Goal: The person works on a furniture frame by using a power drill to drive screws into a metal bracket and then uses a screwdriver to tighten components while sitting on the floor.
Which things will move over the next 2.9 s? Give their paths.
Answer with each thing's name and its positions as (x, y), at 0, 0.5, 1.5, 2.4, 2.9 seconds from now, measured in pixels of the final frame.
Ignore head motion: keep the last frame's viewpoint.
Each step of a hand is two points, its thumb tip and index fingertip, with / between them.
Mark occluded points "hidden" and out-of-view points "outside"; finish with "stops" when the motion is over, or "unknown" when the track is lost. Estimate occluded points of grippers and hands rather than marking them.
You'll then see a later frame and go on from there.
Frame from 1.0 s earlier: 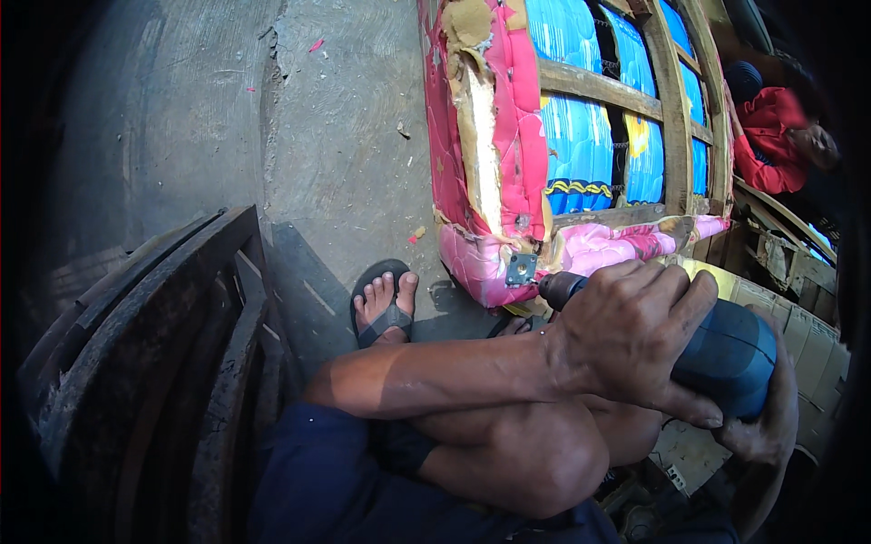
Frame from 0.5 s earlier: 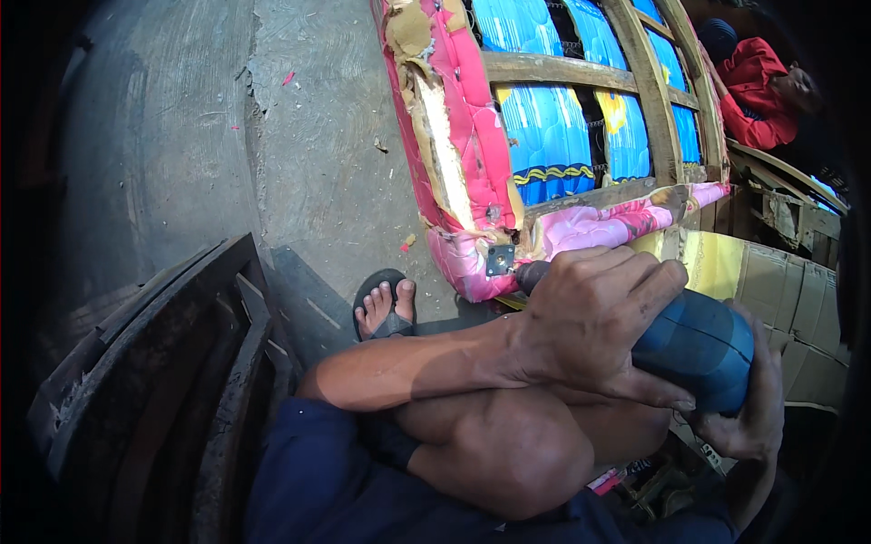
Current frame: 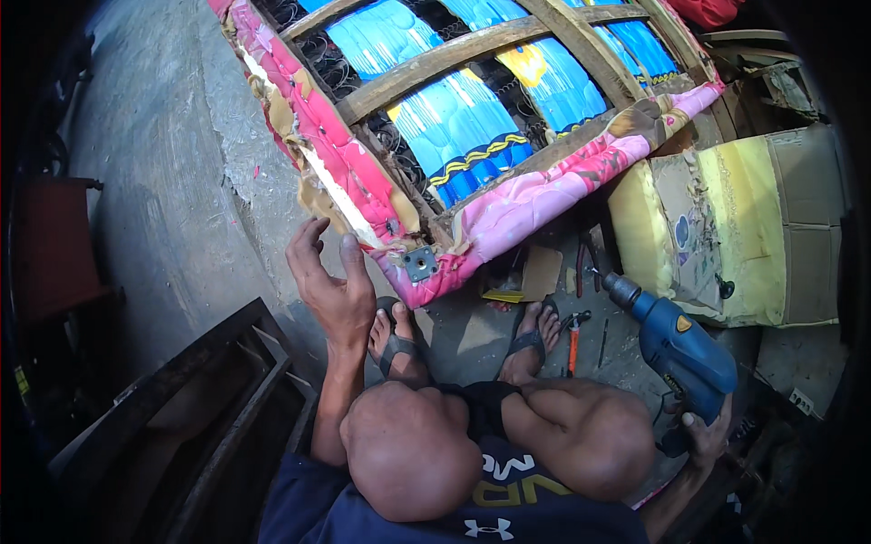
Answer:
blue power drill: (678, 347) (635, 354) (651, 353) (663, 316) (627, 308)
left hand: (346, 238)/(321, 220) (444, 280)/(458, 266) (520, 299)/(526, 292) (442, 271)/(461, 264) (429, 273)/(444, 270)
right hand: (687, 415)/(710, 368) (578, 436)/(581, 407) (664, 398)/(682, 358) (699, 418)/(730, 327) (687, 433)/(732, 278)

